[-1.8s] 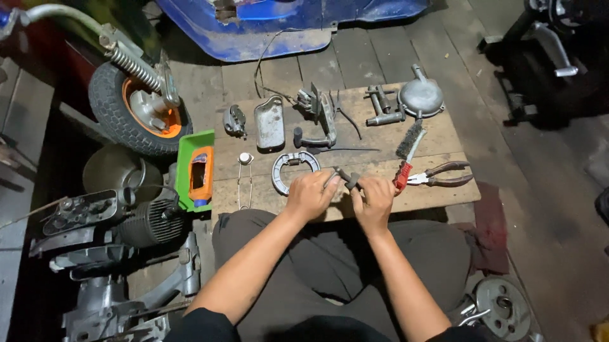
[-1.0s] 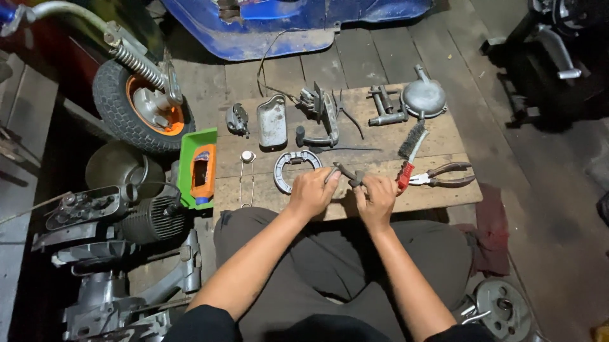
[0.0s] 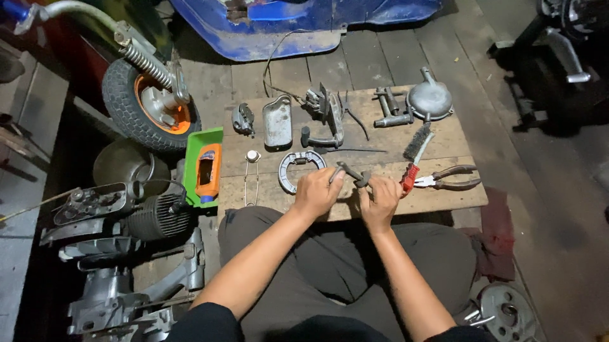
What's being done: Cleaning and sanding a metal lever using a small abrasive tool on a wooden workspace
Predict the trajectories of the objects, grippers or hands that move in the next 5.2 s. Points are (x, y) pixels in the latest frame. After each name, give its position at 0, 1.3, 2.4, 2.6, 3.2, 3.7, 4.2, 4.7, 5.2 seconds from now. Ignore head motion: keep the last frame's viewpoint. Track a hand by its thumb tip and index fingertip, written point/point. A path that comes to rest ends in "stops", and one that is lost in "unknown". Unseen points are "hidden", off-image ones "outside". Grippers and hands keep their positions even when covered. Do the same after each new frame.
grey metal pedal lever: (342, 167) (343, 169) (346, 160) (350, 156) (340, 153) (350, 187) (342, 184) stops
small dark sandpaper piece: (364, 180) (356, 177) (361, 174) (363, 176) (386, 156) (361, 174) (347, 180) (348, 185) (348, 190)
left hand: (344, 174)/(332, 183) (348, 177)/(334, 184) (355, 177)/(339, 168) (359, 178)/(347, 163) (336, 160)/(340, 165) (351, 189)/(344, 192) (343, 191)/(339, 195) stops
right hand: (360, 183)/(366, 182) (353, 181)/(360, 177) (359, 180)/(364, 173) (359, 178)/(363, 174) (373, 159)/(383, 154) (359, 182)/(364, 170) (347, 198)/(353, 171) (345, 205)/(350, 183) (343, 209)/(353, 177)

